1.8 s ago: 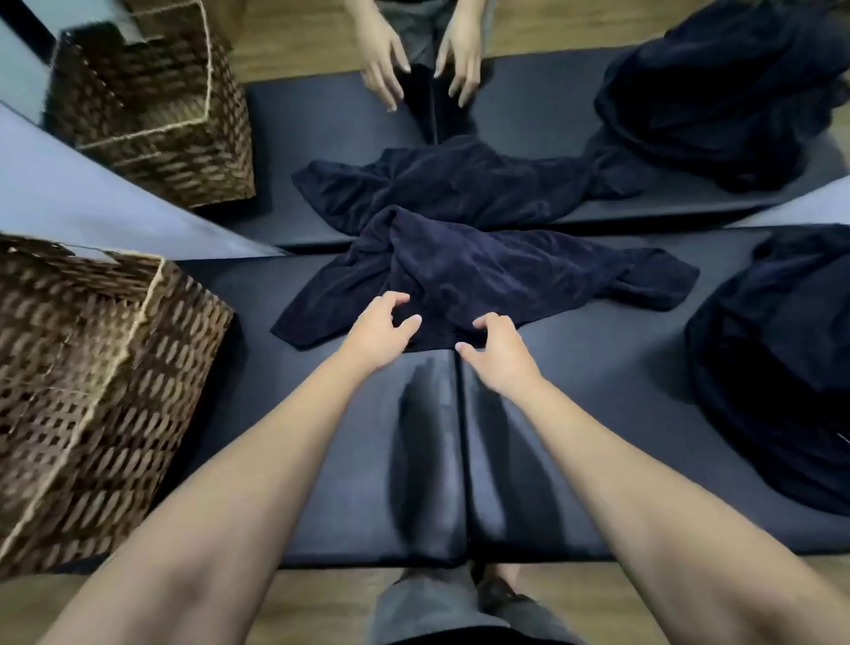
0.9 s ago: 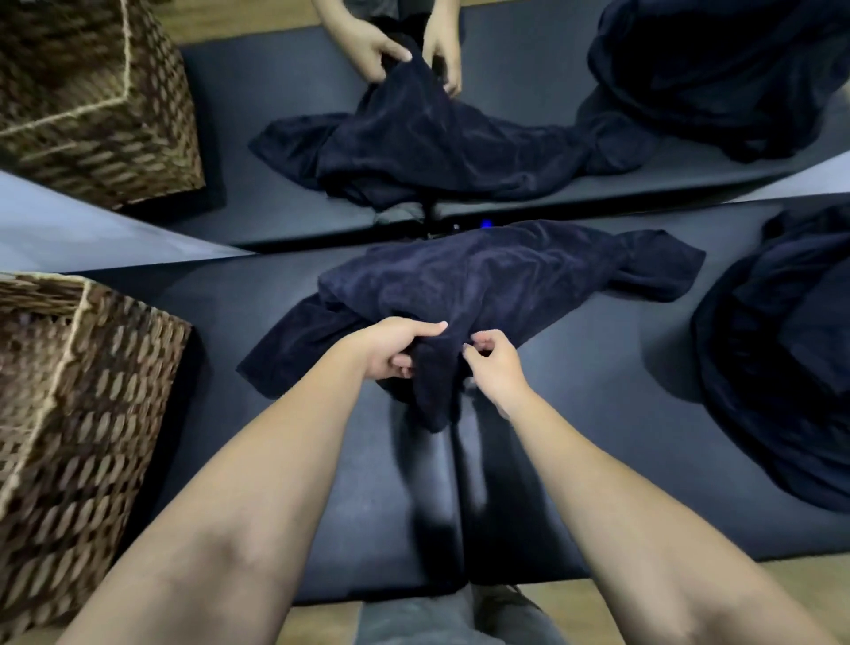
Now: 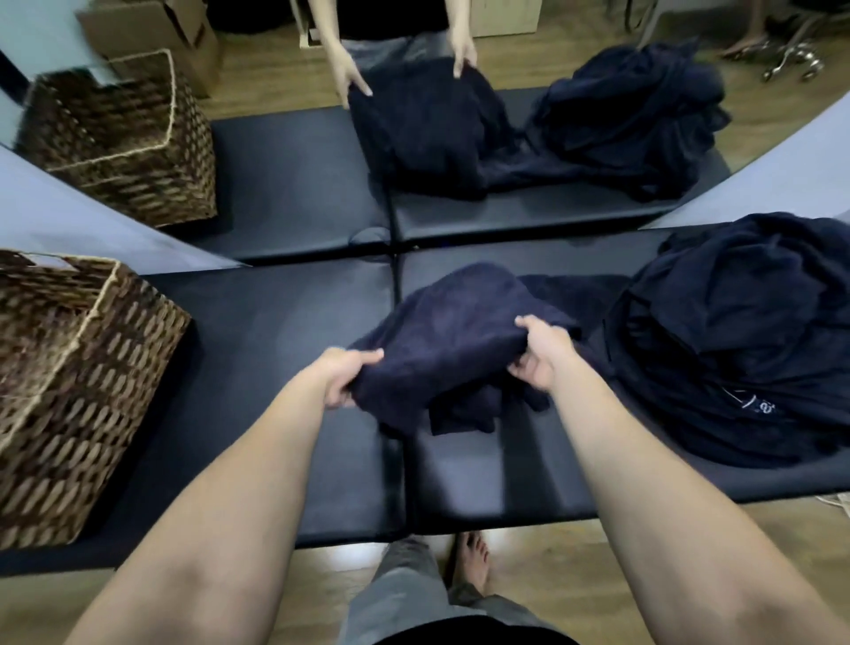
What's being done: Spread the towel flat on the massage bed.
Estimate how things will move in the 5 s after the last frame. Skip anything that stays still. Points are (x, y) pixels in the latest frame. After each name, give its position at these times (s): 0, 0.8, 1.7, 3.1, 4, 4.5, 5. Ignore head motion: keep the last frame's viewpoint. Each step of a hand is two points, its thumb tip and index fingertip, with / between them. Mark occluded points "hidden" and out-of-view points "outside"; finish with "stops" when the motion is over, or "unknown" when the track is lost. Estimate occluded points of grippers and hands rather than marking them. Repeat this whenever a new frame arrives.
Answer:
navy towel with white logo: (452, 339) (455, 367) (437, 388) (450, 371) (453, 337) (440, 346) (473, 352)
left hand: (389, 354)/(383, 364) (435, 359)/(428, 363) (369, 401)/(342, 419) (378, 354)/(363, 355) (267, 293)/(327, 314) (458, 376)/(419, 331) (500, 377)/(477, 387)
right hand: (513, 318)/(514, 323) (467, 362)/(477, 368) (551, 356)/(561, 371) (525, 340)/(531, 353) (565, 294)/(542, 301) (475, 356)/(487, 353) (558, 315)/(585, 306)

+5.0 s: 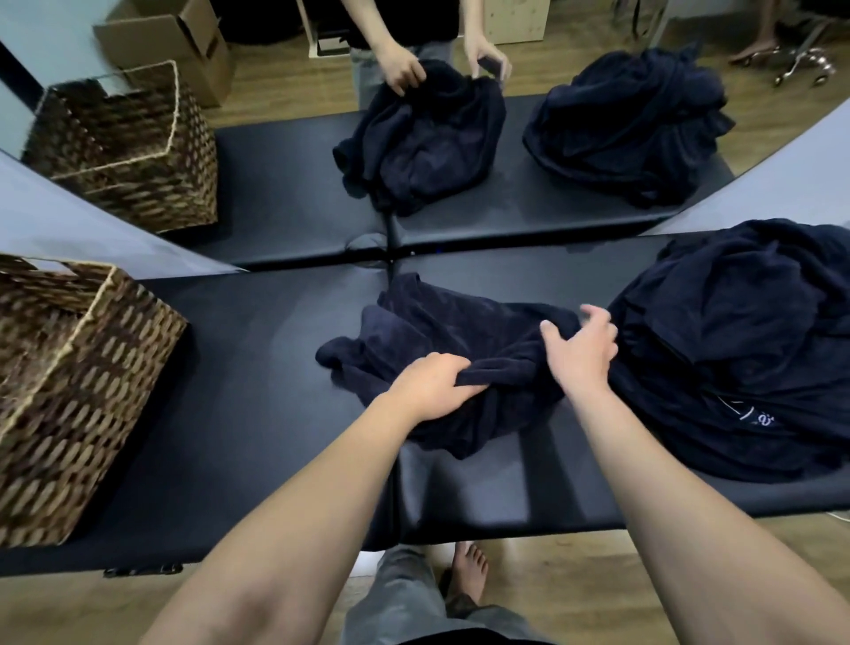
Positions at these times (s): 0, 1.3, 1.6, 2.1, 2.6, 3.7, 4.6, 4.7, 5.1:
navy towel with white logo: (458, 359) (445, 370) (446, 382) (435, 508) outside (389, 508) (410, 387) (408, 388) (392, 394)
left hand: (485, 384)/(462, 394) (391, 423)/(380, 396) (374, 431)/(357, 419) (292, 524)/(298, 505) outside (179, 394)/(180, 347) (287, 406)/(271, 416) (280, 407)/(276, 417) (238, 447)/(221, 456)
right hand: (546, 322)/(575, 313) (482, 372)/(502, 376) (495, 419)/(521, 397) (567, 511)/(563, 506) outside/(664, 638) (587, 370)/(611, 308) (505, 406)/(538, 398) (519, 406)/(540, 404) (516, 429)/(550, 412)

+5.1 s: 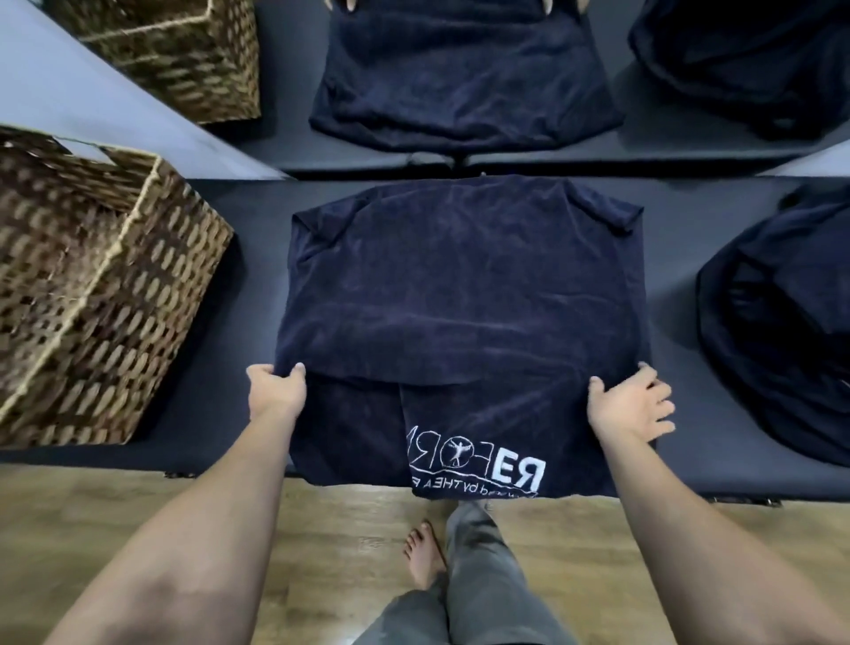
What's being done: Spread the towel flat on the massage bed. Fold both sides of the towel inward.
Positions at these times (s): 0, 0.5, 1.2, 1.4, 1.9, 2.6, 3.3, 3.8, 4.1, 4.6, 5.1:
navy towel with white logo: (462, 332) (465, 336) (460, 327) (462, 322) (468, 300) (474, 306) (475, 317) (466, 345) (465, 354) (448, 350) (433, 349)
left hand: (297, 370)/(279, 378) (301, 414)/(287, 429) (338, 262)/(305, 261) (335, 237)/(321, 246) (293, 187)/(299, 210) (290, 191)/(273, 190) (313, 345)/(281, 332) (264, 426)/(245, 434) (250, 452)/(235, 446) (245, 422)/(244, 416) (236, 441)/(240, 436)
right hand: (595, 383)/(636, 370) (517, 390)/(530, 362) (573, 269)/(594, 260) (596, 243)/(633, 243) (640, 186)/(634, 201) (647, 191)/(670, 189) (469, 318)/(478, 295) (338, 477)/(348, 425) (356, 493)/(323, 455) (303, 425)/(313, 428) (283, 428)/(277, 385)

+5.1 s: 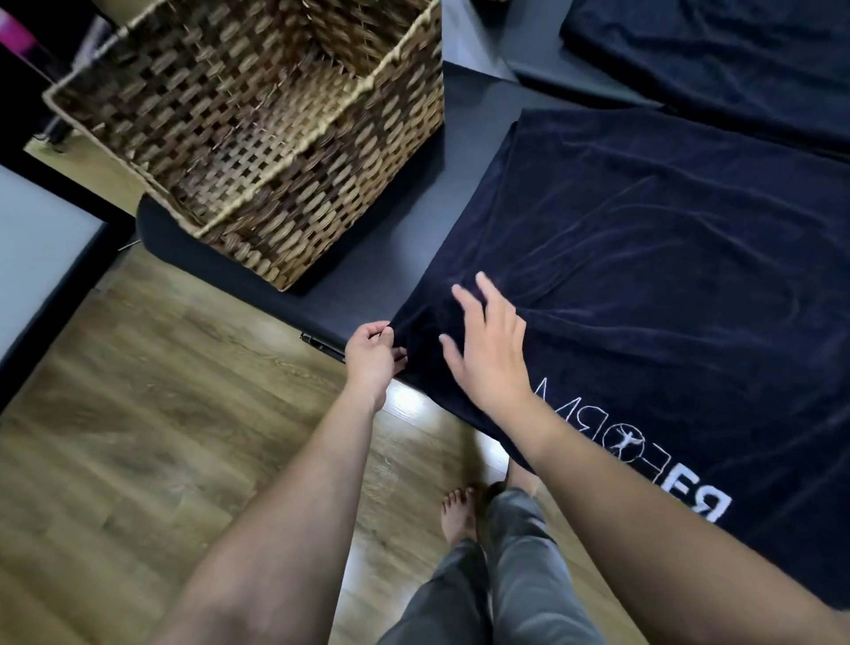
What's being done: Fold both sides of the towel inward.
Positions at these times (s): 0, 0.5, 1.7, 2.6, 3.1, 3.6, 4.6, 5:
navy towel with white logo: (657, 326) (652, 321) (685, 324) (669, 297) (628, 290) (629, 277) (615, 270) (615, 270)
left hand: (387, 334)/(392, 329) (392, 339)/(404, 334) (433, 320)/(430, 302) (422, 316)/(416, 315) (409, 321)/(403, 320) (395, 343)/(391, 338) (373, 354)/(368, 358) (385, 366)/(378, 363)
right hand: (448, 341)/(462, 294) (470, 269)/(477, 282) (513, 337)/(514, 333) (499, 248)/(468, 230) (538, 122)/(538, 111) (574, 97)/(576, 98) (581, 91)/(577, 88) (546, 123)/(576, 111)

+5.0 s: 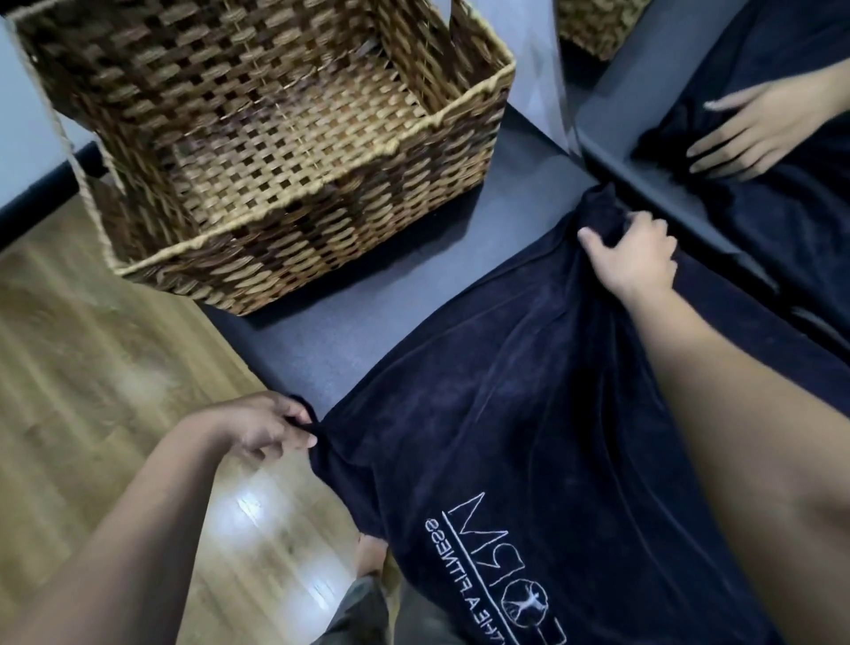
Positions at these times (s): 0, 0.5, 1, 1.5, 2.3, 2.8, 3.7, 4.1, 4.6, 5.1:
navy towel with white logo: (598, 446) (614, 439) (651, 459) (670, 450) (654, 437) (672, 458) (673, 421) (685, 419) (702, 429) (687, 472)
left hand: (312, 450)/(308, 441) (324, 418)/(302, 409) (602, 252)/(570, 236) (612, 217)/(607, 224) (630, 196)/(620, 203) (726, 276)/(744, 262) outside outside outside (593, 280)/(560, 248)
right hand: (589, 234)/(630, 228) (650, 198)/(637, 207) (749, 351)/(768, 336) (796, 371)/(811, 372) outside outside outside outside outside (824, 426)/outside

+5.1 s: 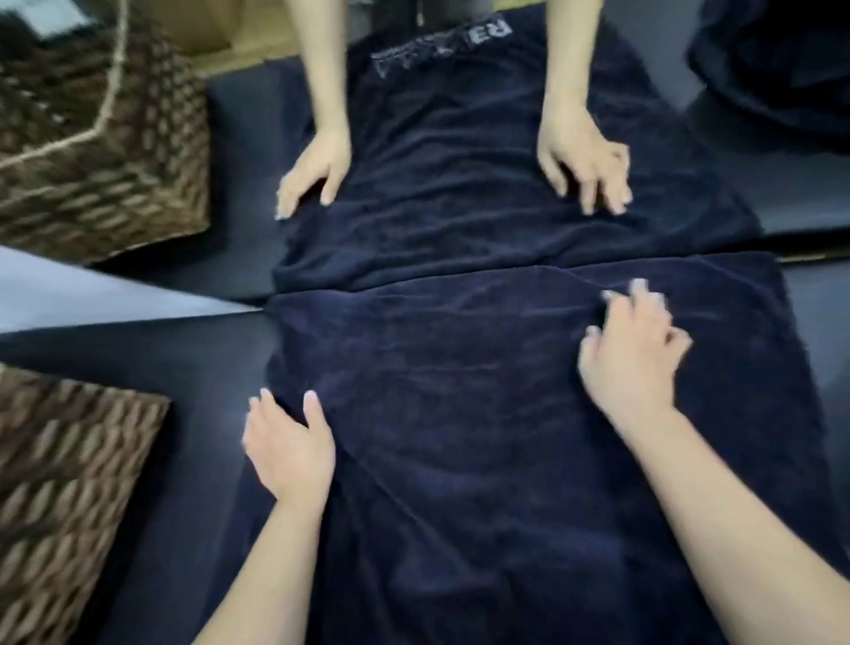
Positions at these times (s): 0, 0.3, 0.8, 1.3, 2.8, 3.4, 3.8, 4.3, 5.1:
navy towel with white logo: (518, 485) (528, 490) (473, 559) (446, 627) outside outside outside outside (451, 536)
left hand: (312, 400)/(270, 397) (278, 434)/(273, 454) (227, 515)/(231, 518) (221, 624)/outside outside outside (190, 621)/(212, 606) (216, 516)/(225, 496) (221, 316)/(225, 298)
right hand: (565, 342)/(579, 310) (333, 460)/(348, 423) (263, 587)/(311, 555) outside/(280, 602) outside outside outside outside (382, 466)/(396, 438)

